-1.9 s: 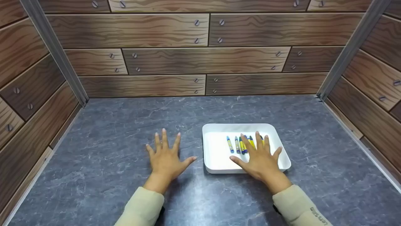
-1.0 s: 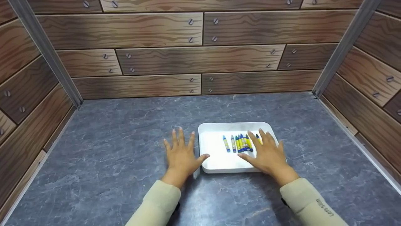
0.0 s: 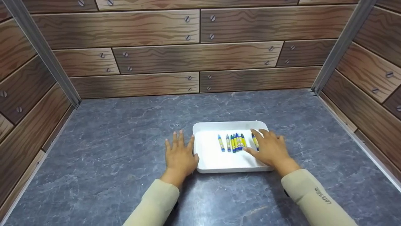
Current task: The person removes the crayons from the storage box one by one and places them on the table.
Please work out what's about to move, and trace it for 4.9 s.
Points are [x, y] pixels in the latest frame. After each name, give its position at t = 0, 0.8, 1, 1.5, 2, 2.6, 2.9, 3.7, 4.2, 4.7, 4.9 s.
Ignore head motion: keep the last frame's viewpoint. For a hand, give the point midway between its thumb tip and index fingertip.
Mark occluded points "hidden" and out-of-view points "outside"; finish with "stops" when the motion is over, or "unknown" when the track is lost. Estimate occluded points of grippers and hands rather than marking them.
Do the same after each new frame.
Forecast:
black crayon with yellow wrapper: [255, 141] [255, 141] [255, 141] [232, 155] [224, 158] [222, 155] [228, 154] [246, 165] stops
left hand: [202, 146] [188, 156] [186, 158] [181, 161] [174, 165] [169, 167] [166, 168] [163, 170] stops
right hand: [252, 141] [247, 141] [245, 143] [241, 150] [233, 154] [228, 152] [233, 148] [252, 162] [251, 165] [254, 158] [257, 150]

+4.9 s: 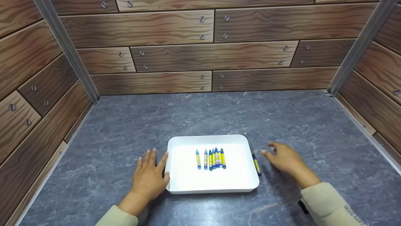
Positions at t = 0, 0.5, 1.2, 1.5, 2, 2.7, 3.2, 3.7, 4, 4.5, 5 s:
gray crayon with yellow wrapper: [223, 158] [223, 158] [223, 158] [223, 158] [223, 158] [223, 158] [225, 159] [227, 154] [238, 147] [259, 153] [263, 164]
right hand: [268, 149] [259, 140] [232, 147] [228, 150] [228, 152] [230, 155] [228, 158] [230, 152] [242, 144] [262, 148] [267, 161]

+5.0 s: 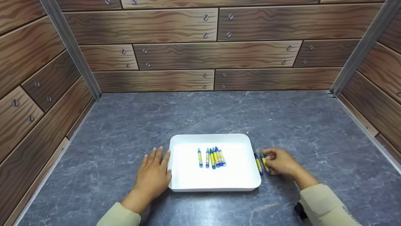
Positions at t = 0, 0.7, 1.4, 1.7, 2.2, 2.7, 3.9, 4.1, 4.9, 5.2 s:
white crayon with yellow wrapper: [222, 157] [222, 157] [222, 157] [222, 157] [222, 157] [222, 157] [223, 157] [222, 156] [247, 142] [264, 148]
right hand: [269, 160] [270, 158] [262, 142] [253, 142] [236, 147] [228, 151] [228, 158] [227, 156] [253, 145] [269, 152]

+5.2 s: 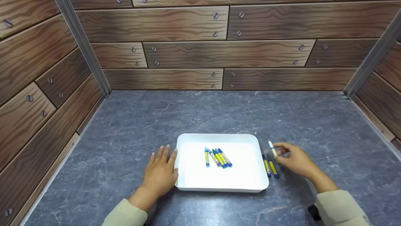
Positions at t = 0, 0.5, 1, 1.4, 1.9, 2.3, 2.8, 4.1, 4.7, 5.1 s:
white crayon with yellow wrapper: [273, 150] [279, 163] [279, 165] stops
right hand: [277, 153] [283, 166] [283, 168] [288, 152] [278, 139] [259, 137] [240, 142] [229, 157] [229, 157] [229, 151]

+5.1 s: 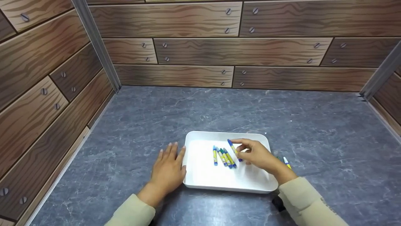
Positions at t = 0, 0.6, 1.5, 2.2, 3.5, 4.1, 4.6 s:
blue crayon with yellow wrapper: [234, 150] [255, 145] [295, 162] [295, 169] hidden [296, 169] [296, 169]
right hand: [238, 150] [258, 144] [298, 162] [299, 167] [260, 139] [241, 148] [235, 153]

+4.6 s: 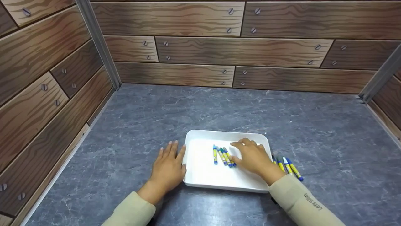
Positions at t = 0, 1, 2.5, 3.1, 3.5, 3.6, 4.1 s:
blue-gray crayon with yellow wrapper: [229, 157] [233, 155] [300, 163] [299, 168] stops
right hand: [235, 152] [238, 154] [302, 163] [302, 167] [303, 155] [302, 152] [286, 138]

